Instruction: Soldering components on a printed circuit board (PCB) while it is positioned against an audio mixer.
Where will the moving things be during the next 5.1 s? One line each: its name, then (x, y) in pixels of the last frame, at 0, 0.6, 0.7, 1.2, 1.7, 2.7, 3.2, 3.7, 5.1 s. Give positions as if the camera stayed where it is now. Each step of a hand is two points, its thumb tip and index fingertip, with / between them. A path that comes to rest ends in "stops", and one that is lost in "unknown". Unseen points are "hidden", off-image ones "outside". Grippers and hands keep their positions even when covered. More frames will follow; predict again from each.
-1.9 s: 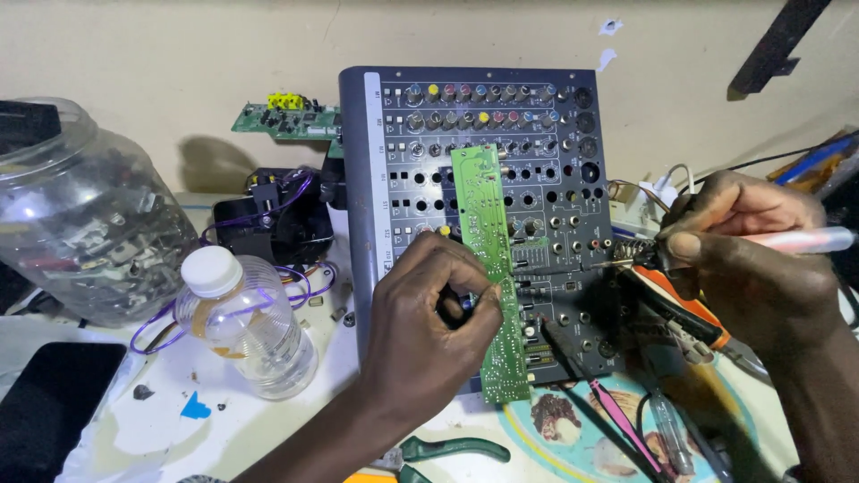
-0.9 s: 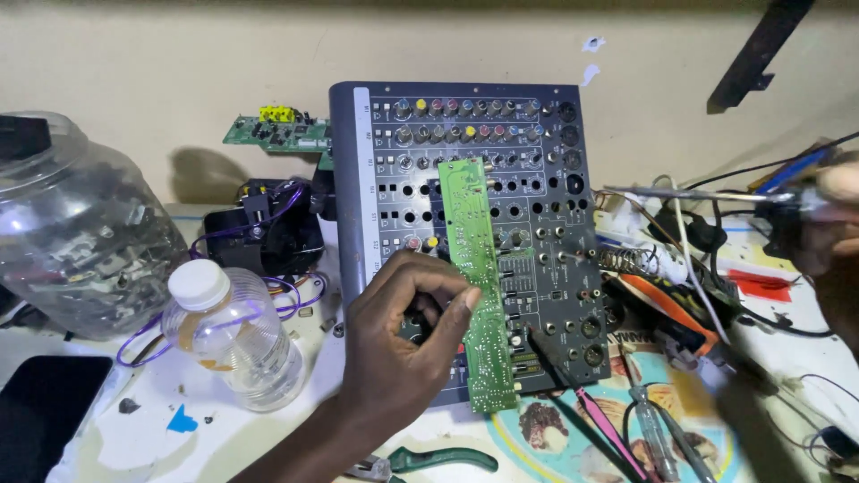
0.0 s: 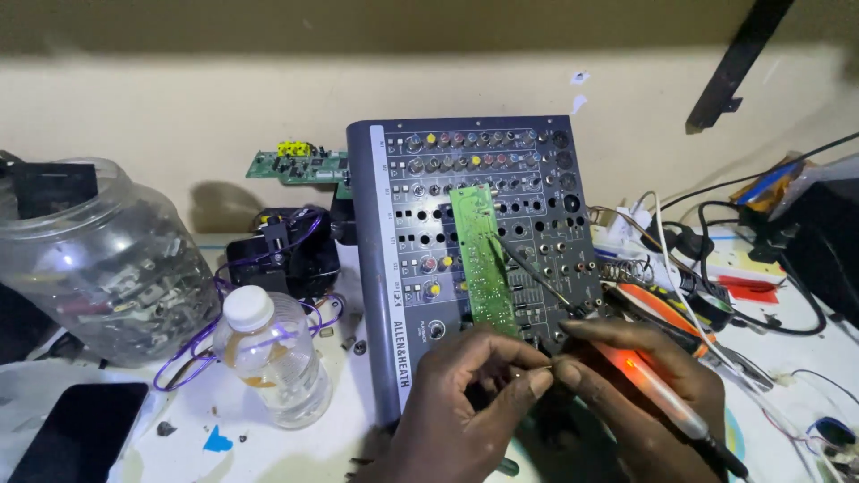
soldering iron with glowing orange handle: (604, 346) (676, 340) (674, 344) (657, 362) (651, 362) (652, 364) (735, 329) (665, 368) (651, 370)
thin solder wire: (542, 369) (497, 333) (495, 329) (498, 311) (499, 313) (500, 314) (494, 319) (502, 320) (501, 322)
left hand: (544, 370)/(545, 368) (491, 338)/(483, 335) (489, 335)/(483, 326) (493, 324)/(488, 315) (491, 326)/(487, 317) (494, 325)/(489, 315) (491, 328)/(485, 318) (498, 332)/(494, 321) (496, 332)/(494, 322)
right hand: (560, 373)/(570, 326) (694, 348)/(677, 325) (705, 339)/(676, 344) (676, 363)/(671, 360) (673, 358)/(665, 361) (667, 366)/(667, 361) (763, 344)/(756, 325) (683, 365)/(673, 368) (667, 370)/(662, 365)

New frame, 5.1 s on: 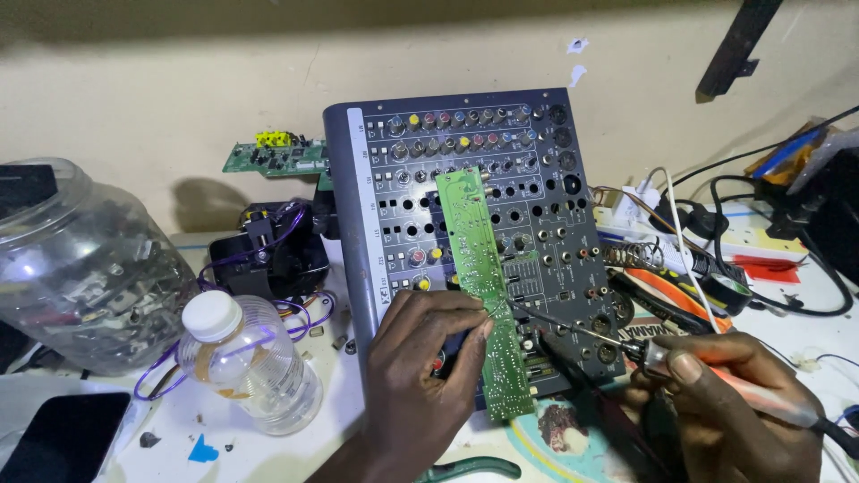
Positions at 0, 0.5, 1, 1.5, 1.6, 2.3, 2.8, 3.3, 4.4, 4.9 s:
soldering iron with glowing orange handle: (662, 358) (661, 358) (699, 345) (664, 361) (664, 361) (661, 360) (661, 358) (661, 358) (660, 356) (701, 344)
right hand: (679, 358)/(673, 352) (675, 360)/(672, 352) (710, 345)/(707, 344) (680, 360)/(665, 354) (680, 359)/(668, 354) (674, 362)/(665, 353) (677, 360)/(670, 350) (679, 359)/(670, 358) (677, 358)/(672, 351) (726, 348)/(716, 344)

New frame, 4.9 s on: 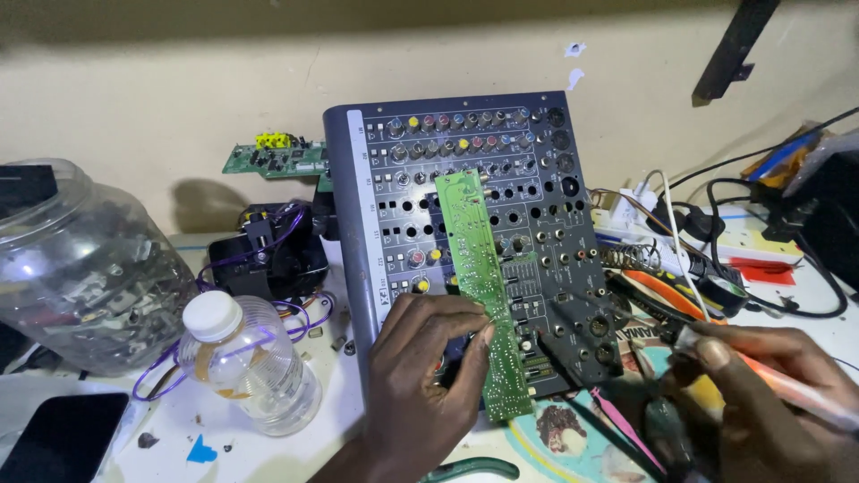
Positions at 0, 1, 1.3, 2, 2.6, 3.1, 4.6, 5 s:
soldering iron with glowing orange handle: (698, 345) (722, 248) (680, 256) (669, 259) (659, 242) (681, 176) (643, 221) (642, 222)
right hand: (722, 349)/(712, 344) (754, 224)/(728, 238) (696, 239)/(709, 242) (684, 240)/(686, 249) (651, 224)/(658, 232) (697, 152)/(702, 157) (650, 193)/(650, 215) (650, 197)/(653, 216)

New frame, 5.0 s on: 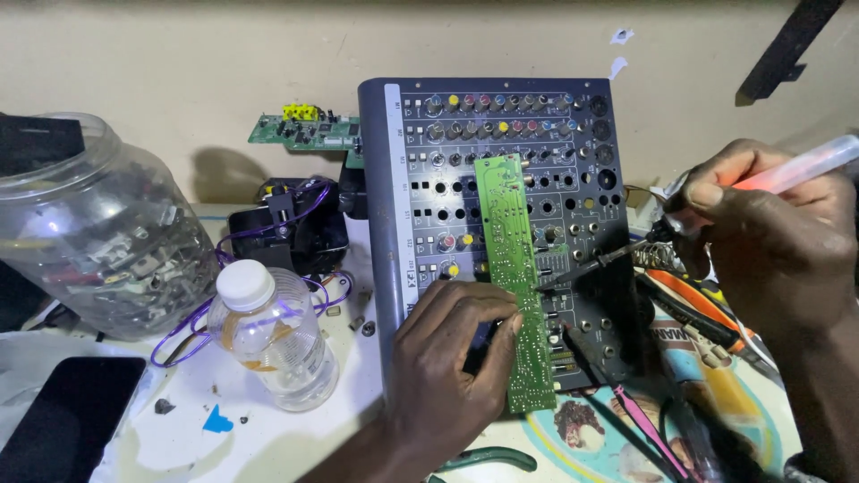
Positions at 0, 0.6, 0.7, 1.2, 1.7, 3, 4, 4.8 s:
soldering iron with glowing orange handle: (691, 216) (814, 184) (775, 195) (698, 225) (696, 225) (801, 197) (704, 243) (754, 266)
right hand: (703, 190)/(704, 210) (835, 145)/(823, 157) (784, 161)/(795, 177) (716, 197)/(715, 210) (711, 200)/(706, 215) (856, 192)/(837, 186) (718, 232)/(705, 236) (778, 260)/(776, 266)

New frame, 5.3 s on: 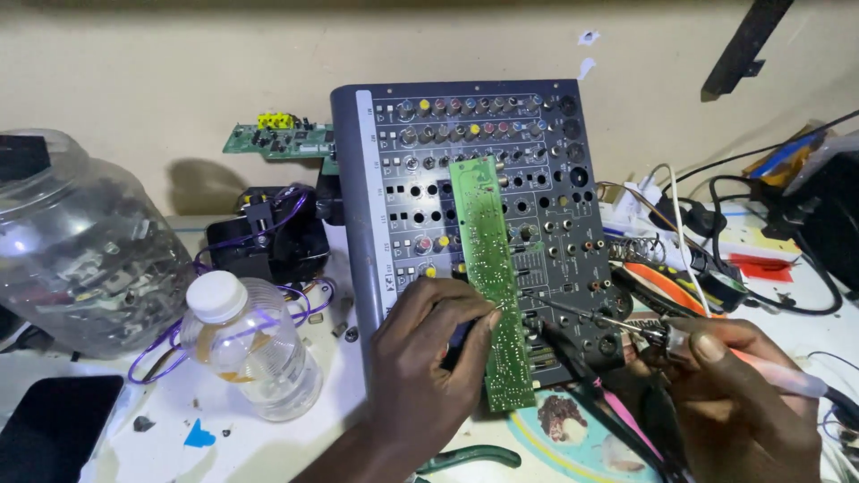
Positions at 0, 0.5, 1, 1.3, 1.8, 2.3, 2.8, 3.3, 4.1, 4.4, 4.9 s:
soldering iron with glowing orange handle: (685, 343) (677, 350) (678, 350) (676, 352) (737, 319) (676, 358) (679, 360) (679, 358) (675, 357) (675, 356) (678, 333)
right hand: (704, 338)/(691, 337) (697, 346)/(684, 336) (695, 350)/(682, 334) (695, 352)/(682, 336) (760, 339)/(765, 316) (691, 356)/(691, 341) (696, 356)/(690, 345) (697, 353)/(688, 343) (690, 357)/(683, 338) (689, 358)/(685, 340) (687, 329)/(684, 316)

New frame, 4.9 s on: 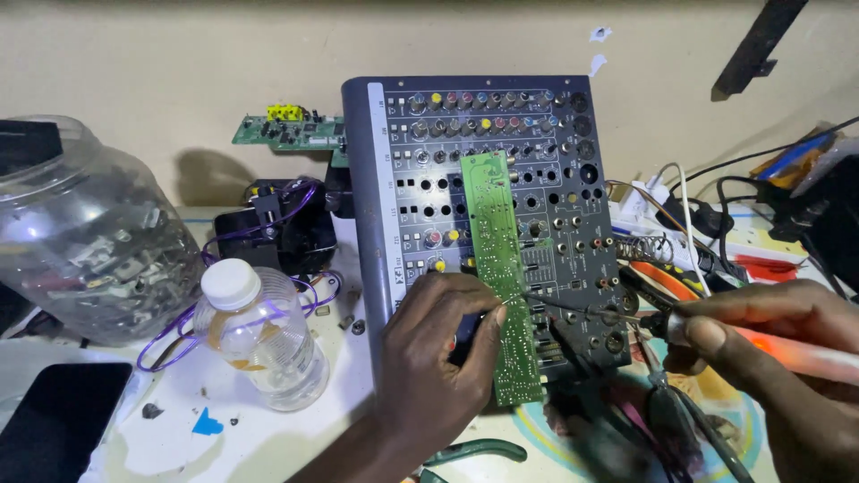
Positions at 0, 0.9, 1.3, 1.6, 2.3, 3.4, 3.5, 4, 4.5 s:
soldering iron with glowing orange handle: (687, 329) (715, 337) (691, 357) stops
right hand: (697, 325)/(694, 313) (730, 337)/(739, 328) (715, 357)/(714, 341) (715, 358)/(706, 340) (712, 358)/(704, 343) (712, 358)/(709, 342) stops

